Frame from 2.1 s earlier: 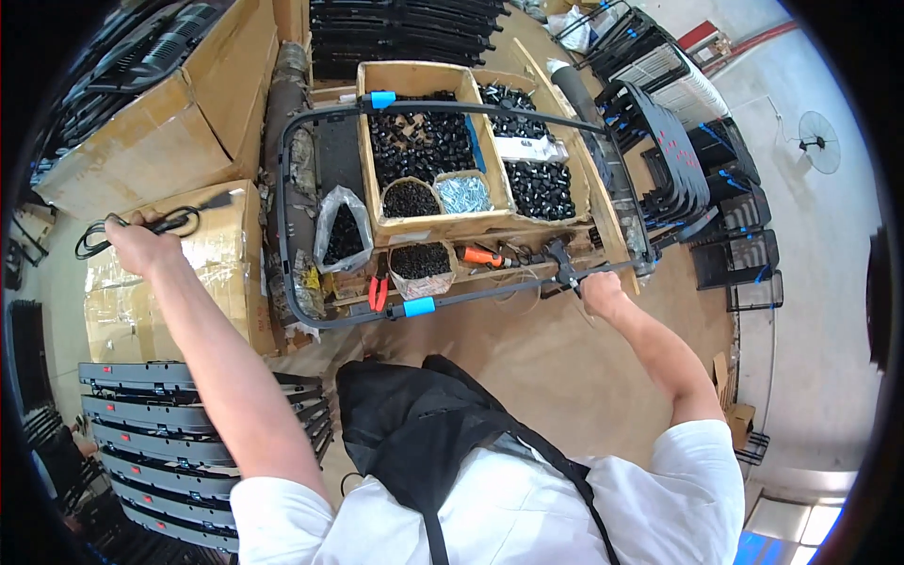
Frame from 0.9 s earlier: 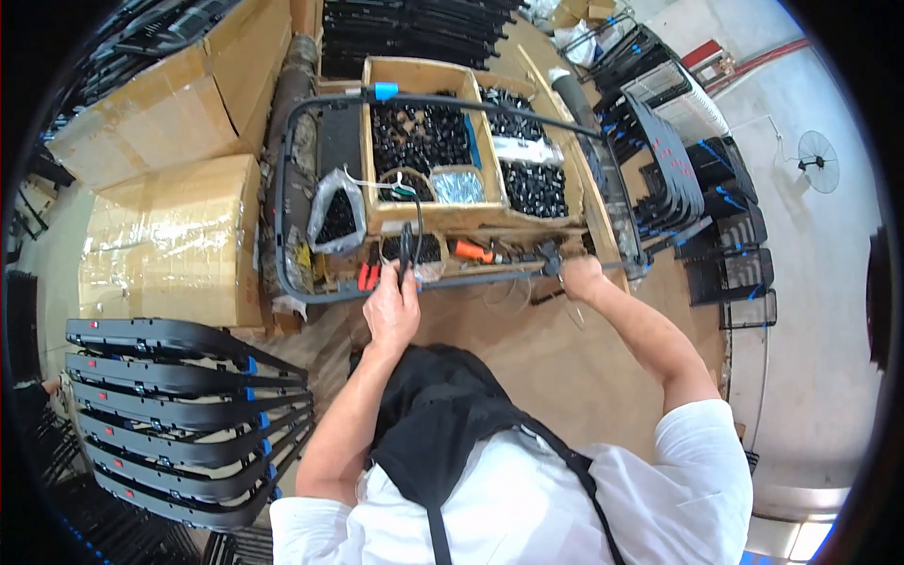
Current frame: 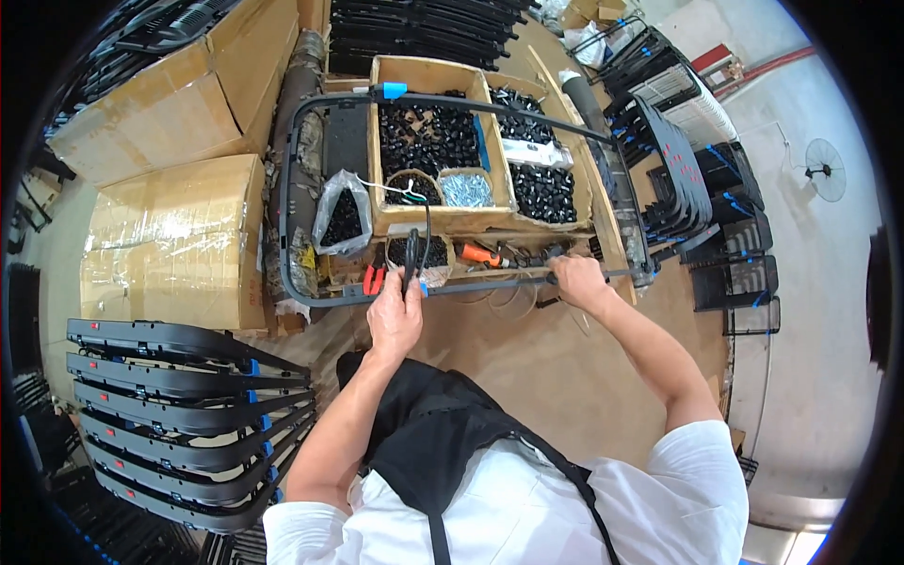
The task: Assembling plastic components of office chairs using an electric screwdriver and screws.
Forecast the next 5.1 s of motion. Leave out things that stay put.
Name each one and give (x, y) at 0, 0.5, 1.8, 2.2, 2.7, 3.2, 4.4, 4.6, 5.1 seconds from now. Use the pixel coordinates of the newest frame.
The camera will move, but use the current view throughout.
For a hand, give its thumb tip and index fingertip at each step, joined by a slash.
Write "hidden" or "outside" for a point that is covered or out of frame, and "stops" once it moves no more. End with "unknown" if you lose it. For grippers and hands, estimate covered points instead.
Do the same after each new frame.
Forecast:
black power cord: (412, 257) (407, 258) (426, 341) (469, 383) (455, 390) (486, 394) (365, 357) (357, 343) (351, 343)
left hand: (413, 281)/(407, 274) (410, 282)/(405, 276) (430, 329)/(439, 335) (485, 375)/(492, 390) (467, 396)/(458, 401) (373, 439)/(312, 394) (345, 337)/(355, 337) (344, 321)/(351, 320) (341, 315)/(349, 320)
right hand: (565, 277)/(566, 277) (554, 286)/(566, 279) (429, 238)/(416, 255) (451, 186)/(440, 203) (461, 135)/(432, 149) (511, 401)/(478, 431) (373, 375)/(378, 377) (361, 357)/(366, 362) (356, 356)/(361, 358)

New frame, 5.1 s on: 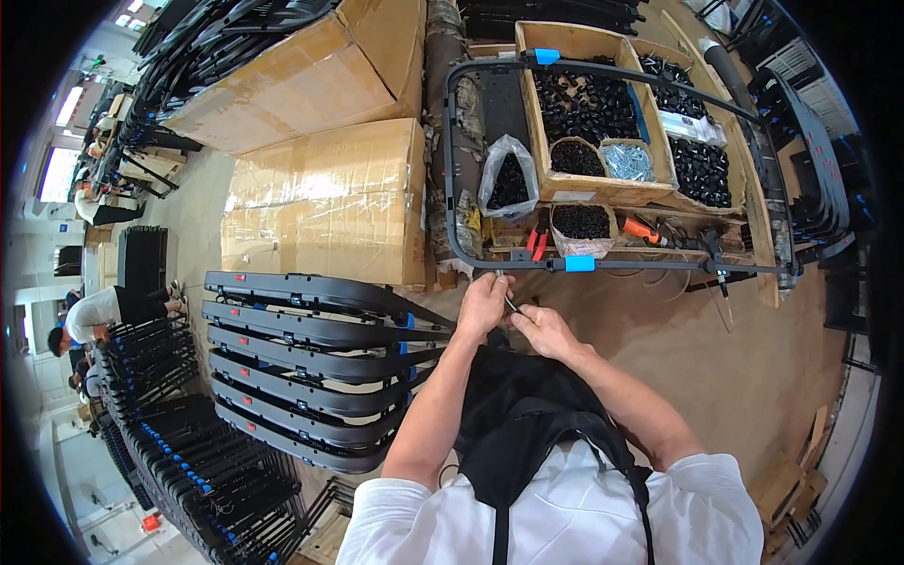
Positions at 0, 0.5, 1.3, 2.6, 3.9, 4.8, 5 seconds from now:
black power cord: (511, 305) (511, 308) (499, 294) (506, 293) (503, 258) (511, 268) (513, 266)
left hand: (505, 277)/(512, 282) (505, 279)/(516, 286) (471, 310)/(471, 303) (501, 315)/(507, 314) (503, 272)/(508, 268) (510, 279)/(514, 280) (511, 278)/(514, 282)
right hand: (516, 319)/(519, 321) (512, 316)/(512, 318) (500, 300)/(494, 311) (493, 175)/(496, 191) (515, 198)/(516, 198) (518, 183)/(520, 180) (517, 178)/(521, 176)

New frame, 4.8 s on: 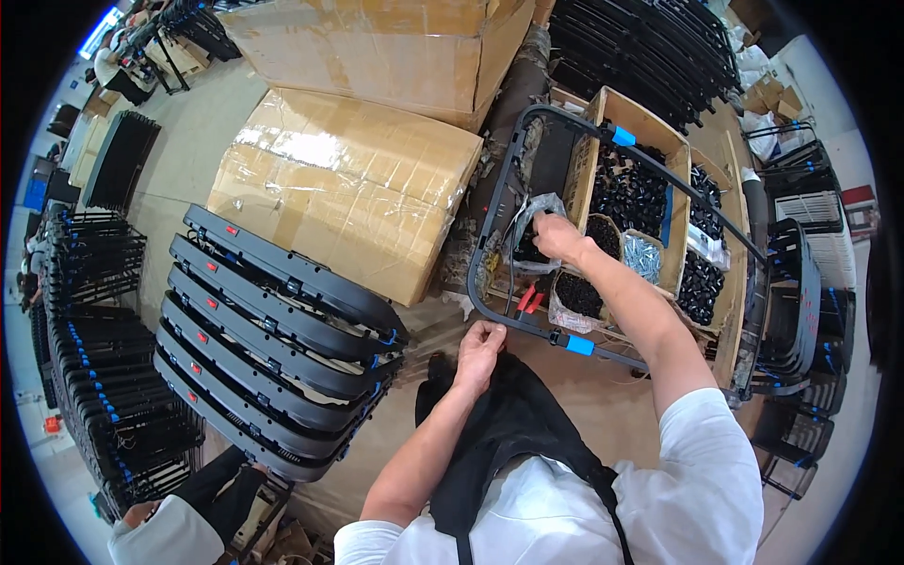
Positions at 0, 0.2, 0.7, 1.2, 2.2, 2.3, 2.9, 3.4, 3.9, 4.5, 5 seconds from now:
black power cord: (504, 316) (507, 316) (505, 321) (496, 330) (485, 331) (485, 332) (479, 332) (483, 331) (496, 329) (488, 328) (484, 324)
red-handled pliers: (531, 297) (531, 297) (531, 297) (531, 297) (531, 297) (531, 297) (531, 297) (531, 297) (536, 292) (506, 375) (502, 376)
small black cord clip: hidden (538, 218) (540, 354) (498, 326) (490, 327) (488, 331) hidden hidden hidden hidden hidden
left hand: (501, 327)/(503, 328) (502, 327)/(503, 331) (499, 322)/(498, 327) (499, 318)/(497, 326) (481, 337)/(486, 337) (481, 336)/(486, 338) (477, 335)/(480, 334) (470, 339)/(474, 341) (487, 335)/(493, 341) (483, 337)/(488, 339) (484, 335)/(481, 331)
right hand: (537, 235)/(539, 232) (540, 231)/(543, 230) (543, 352)/(539, 345) (504, 323)/(498, 322) (499, 336)/(497, 326) (498, 337)/(495, 326) (488, 339)/(482, 335) (494, 369)/(498, 352) (522, 292)/(541, 291) (494, 389)/(508, 366) (487, 399)/(509, 355)

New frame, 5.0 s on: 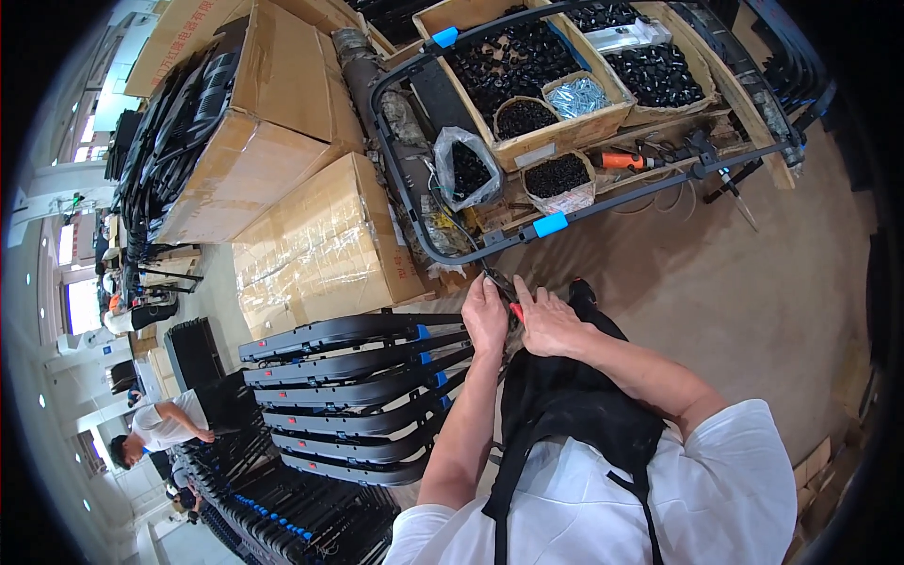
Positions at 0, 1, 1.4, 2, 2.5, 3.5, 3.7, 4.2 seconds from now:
black power cord: (484, 268) (483, 235) (490, 243) (488, 256) (491, 260) hidden hidden hidden
red-handled pliers: (513, 302) (502, 292) (496, 296) (507, 294) (528, 307) (520, 217) stops
black vented plastic cover: hidden hidden hidden hidden hidden (176, 99) (189, 80) (141, 51)
left hand: (488, 278)/(490, 275) (483, 216)/(475, 224) (480, 210)/(474, 217) (476, 212)/(467, 221) (477, 210)/(469, 223) (173, 137)/(144, 124) (179, 125)/(171, 119) (112, 181)/(105, 151)
right hand: (531, 329)/(525, 277) (510, 319)/(501, 271) (501, 319)/(499, 272) (504, 321)/(504, 268) (530, 322)/(530, 323) (553, 262)/(552, 269) (591, 267)/(586, 268) (583, 45)/(550, 16)

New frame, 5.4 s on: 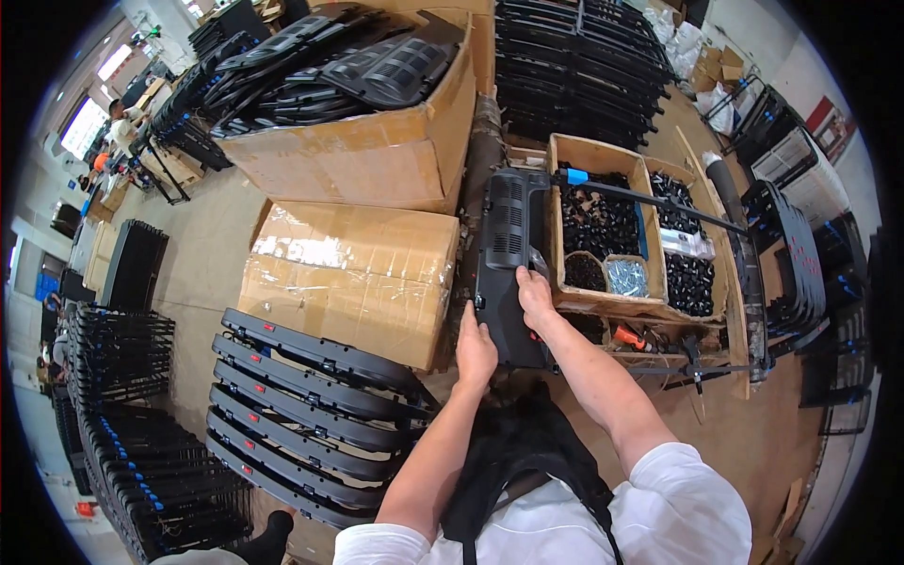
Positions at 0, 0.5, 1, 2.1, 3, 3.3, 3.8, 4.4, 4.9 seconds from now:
orange power screwdriver: (631, 339) (631, 339) (631, 339) (667, 409) (695, 313) (653, 288) (586, 248) (528, 212) (518, 200)
handful of small black screws: hidden hidden hidden (585, 330) (585, 314) (554, 311) (521, 275) (502, 261) hidden
left hand: (482, 325)/(466, 302) (581, 329)/(588, 322) (556, 347)/(561, 347) (590, 321)/(593, 329) (582, 308)/(585, 312) (545, 304)/(555, 305) (506, 271)/(518, 270) (488, 258)/(504, 256) (479, 273)/(471, 265)
right hand: (520, 267)/(515, 274) (656, 359)/(644, 368) (616, 344)/(607, 349) (656, 403)/(659, 393) (668, 324)/(676, 292) (631, 301)/(629, 267) (566, 267)/(562, 233) (522, 239)/(519, 207) (510, 223)/(507, 195)

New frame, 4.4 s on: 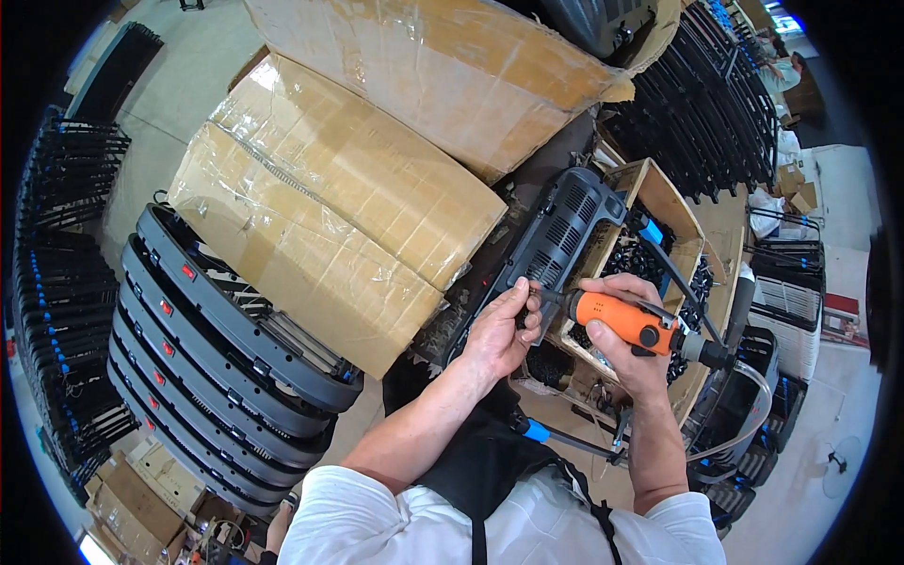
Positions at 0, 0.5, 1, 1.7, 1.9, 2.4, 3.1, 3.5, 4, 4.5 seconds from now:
black vented plastic cover: (537, 274) (532, 284) (532, 285) (530, 282) (528, 287) (527, 290) (530, 289) (531, 291) (525, 289) (525, 287)
orange power screwdriver: (626, 321) (622, 290) (616, 287) (611, 286) (608, 288) (616, 290) (606, 285) (597, 290) (595, 280) (583, 281)
left hand: (519, 278)/(538, 286) (498, 287)/(492, 266) (508, 295)/(497, 269) (506, 292)/(497, 269) (502, 299)/(491, 274) (483, 340)/(462, 323) (490, 337)/(473, 332) (497, 340)/(479, 335) stops
right hand: (590, 328)/(609, 280) (588, 295)/(604, 250) (582, 294)/(597, 250) (576, 294)/(588, 252) (574, 292)/(588, 252) (585, 297)/(601, 250) (575, 292)/(587, 247) (566, 300)/(574, 256) (568, 292)/(583, 250) (561, 294)/(574, 252)

